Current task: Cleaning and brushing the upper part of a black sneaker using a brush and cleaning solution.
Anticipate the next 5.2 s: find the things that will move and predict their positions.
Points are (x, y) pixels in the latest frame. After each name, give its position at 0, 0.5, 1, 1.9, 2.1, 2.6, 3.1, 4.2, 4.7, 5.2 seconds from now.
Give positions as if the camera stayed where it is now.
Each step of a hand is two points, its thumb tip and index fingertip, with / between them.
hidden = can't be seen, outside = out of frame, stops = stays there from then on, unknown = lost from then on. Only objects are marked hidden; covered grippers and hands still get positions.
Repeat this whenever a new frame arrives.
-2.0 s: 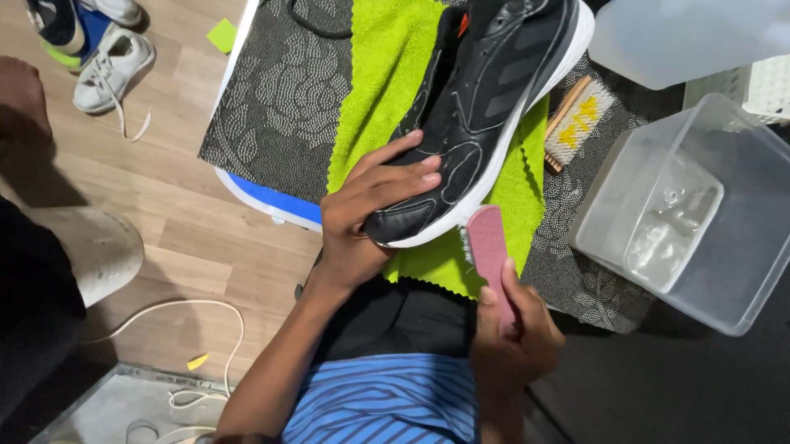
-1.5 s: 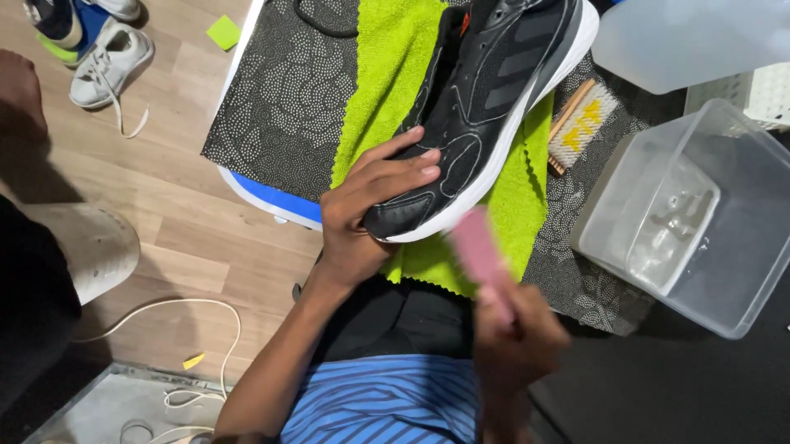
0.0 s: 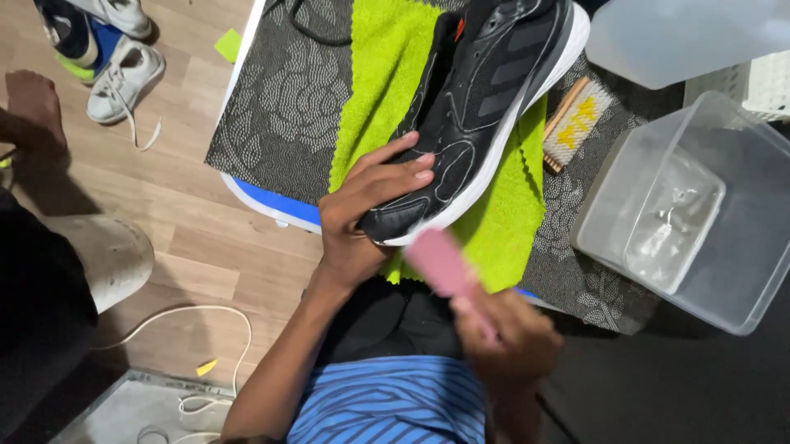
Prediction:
black sneaker with white sole: (479, 113) (468, 125) (457, 128) (449, 121) (450, 115) (441, 112) (442, 116) (450, 108) (444, 107) (450, 119)
pink scrubbing brush: (452, 279) (483, 252) (468, 252) (500, 227) (463, 255) (460, 241) (492, 193) (486, 191) (438, 228) (490, 197)
left hand: (423, 206)/(426, 178) (412, 220)/(420, 190) (387, 231)/(390, 189) (387, 223)/(387, 176) (384, 208)/(388, 176) (373, 204)/(368, 165) (368, 193)/(368, 165) (356, 224)/(324, 136) (352, 167)/(338, 150) (249, 221)/(352, 170)
right hand: (465, 294)/(475, 274) (477, 283)/(493, 292) (478, 273)/(486, 250) (497, 256)/(507, 237) (480, 266)/(487, 253) (468, 258)/(475, 239) (491, 219)/(499, 209) (481, 211)/(491, 199) (458, 237)/(468, 231) (483, 222)/(492, 216)

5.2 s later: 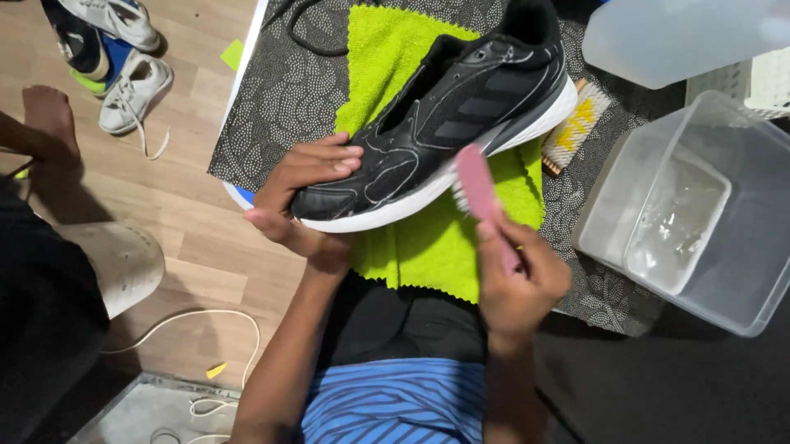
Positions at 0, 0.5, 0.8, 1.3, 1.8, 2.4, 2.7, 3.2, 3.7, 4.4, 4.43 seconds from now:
black sneaker with white sole: (442, 128) (441, 127) (444, 133) (439, 133) (439, 130) (433, 139) (412, 149) (410, 128) (406, 130) (408, 148) (408, 149)
pink scrubbing brush: (485, 203) (412, 256) (382, 278) (444, 253) (402, 266) (492, 216) (490, 207) (472, 209) (492, 196) (483, 202) (499, 196)
left hand: (244, 232)/(347, 179) (246, 233)/(343, 181) (254, 246)/(344, 185) (250, 245)/(348, 190) (256, 246)/(352, 192) (233, 245)/(346, 206) (219, 232)/(316, 209) (404, 87)/(430, 26) (446, 106)/(445, 85) (442, 121)/(495, 61) (443, 122)/(495, 62)
right hand: (478, 228)/(487, 222) (429, 274)/(437, 268) (402, 296)/(405, 292) (434, 285)/(443, 274) (403, 294)/(414, 278) (482, 245)/(489, 247) (484, 232)/(493, 235) (478, 232)/(488, 216) (499, 222)/(517, 171) (489, 215)/(506, 183) (501, 208)/(519, 177)

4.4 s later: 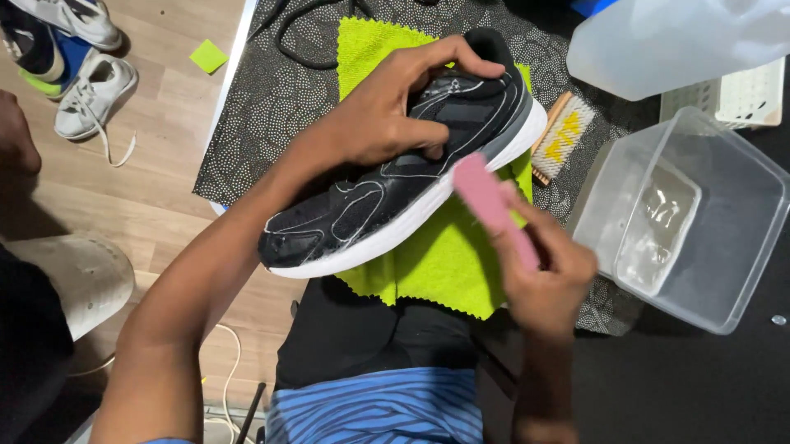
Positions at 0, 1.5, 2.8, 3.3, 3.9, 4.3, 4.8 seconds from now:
pink scrubbing brush: (494, 210) (445, 254) (485, 204) (527, 181) (478, 212) (507, 203) (455, 234)
left hand: (440, 140)/(493, 81) (433, 135)/(493, 70) (425, 139)/(490, 69) stops
right hand: (495, 221)/(514, 191) (450, 262)/(460, 230) (486, 225)/(498, 189) (508, 205)/(528, 173) (493, 218)/(507, 187) (516, 214)/(529, 183) (467, 244)/(477, 208)

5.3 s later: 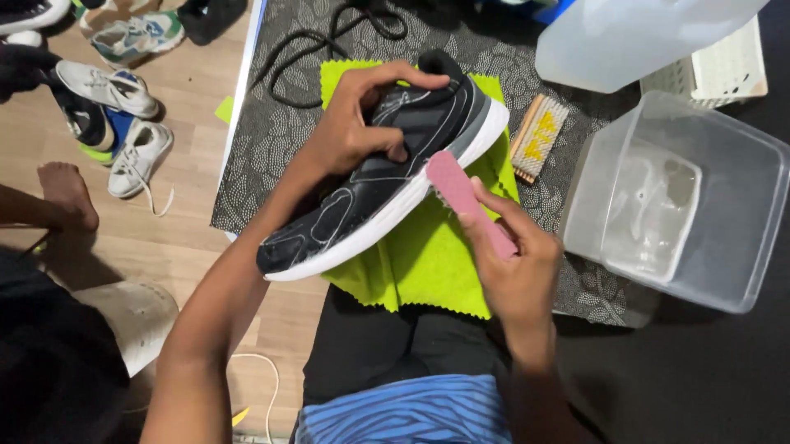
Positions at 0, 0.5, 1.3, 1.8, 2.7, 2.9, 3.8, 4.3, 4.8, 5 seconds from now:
black sneaker with white sole: (383, 170) (380, 167) (382, 170) (383, 169) (389, 178) (370, 185) (373, 183) (362, 175) (358, 173) (358, 184)
pink scrubbing brush: (467, 202) (430, 220) (440, 220) (447, 195) (460, 213) (462, 210) (492, 201) (458, 211) (457, 207) (510, 177)
left hand: (397, 151)/(439, 87) (391, 149)/(438, 84) (396, 148)/(441, 87) (394, 149)/(438, 86) (394, 155)/(448, 93) (376, 160)/(437, 112) (450, 106)/(447, 68) (443, 95)/(447, 64) (446, 97)/(452, 68) (467, 127)/(473, 97)
right hand: (461, 224)/(459, 199) (429, 238)/(443, 203) (436, 243)/(448, 216) (451, 208)/(445, 183) (465, 229)/(479, 193) (464, 225)/(473, 189) (489, 220)/(504, 191) (472, 219)/(480, 189) (469, 216)/(479, 182) (503, 202)/(519, 170)

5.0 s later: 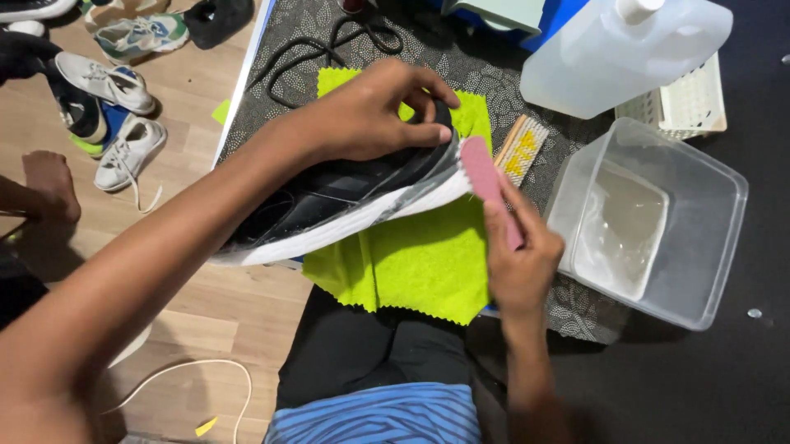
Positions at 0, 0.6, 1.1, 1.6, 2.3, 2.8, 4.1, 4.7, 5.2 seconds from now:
black sneaker with white sole: (346, 185) (352, 192) (355, 190) (350, 190) (361, 186) (350, 158) (362, 160) stops
pink scrubbing brush: (490, 189) (481, 224) (477, 232) (654, 225) (719, 258) (684, 319) (681, 313) (473, 205) (480, 212)
left hand: (451, 138)/(459, 111) (456, 153)/(465, 130) (456, 150)/(466, 130) (452, 144)/(459, 124) (407, 155)/(414, 106) (325, 246)/(302, 138) (274, 255)/(299, 152) (270, 254)/(304, 157) (273, 256)/(308, 155)
right hand: (483, 212)/(500, 183) (480, 244)/(493, 217) (475, 247)/(492, 220) (659, 245)/(666, 225) (707, 283)/(731, 257) (694, 333)/(708, 316) (678, 334)/(704, 317) (472, 237)/(483, 214) (477, 239)/(488, 217)

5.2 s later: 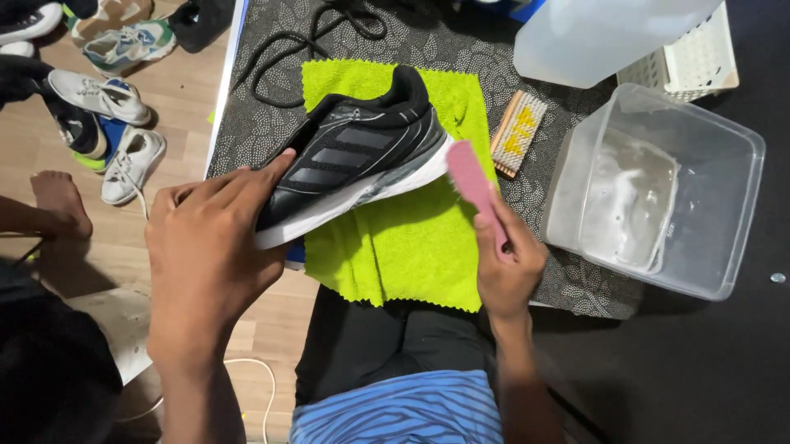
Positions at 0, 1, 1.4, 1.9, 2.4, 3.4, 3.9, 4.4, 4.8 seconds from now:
pink scrubbing brush: (476, 194) (461, 207) (474, 198) (482, 183) (445, 195) (436, 203) (447, 184) (451, 187) (457, 196)
right hand: (475, 222)/(486, 198) (473, 229)/(481, 202) (475, 226)/(481, 202) (474, 215)/(489, 191) (449, 221)/(461, 196) (453, 215)/(461, 193) (458, 200)/(464, 175) (457, 204)/(465, 186) (458, 216)/(475, 201)

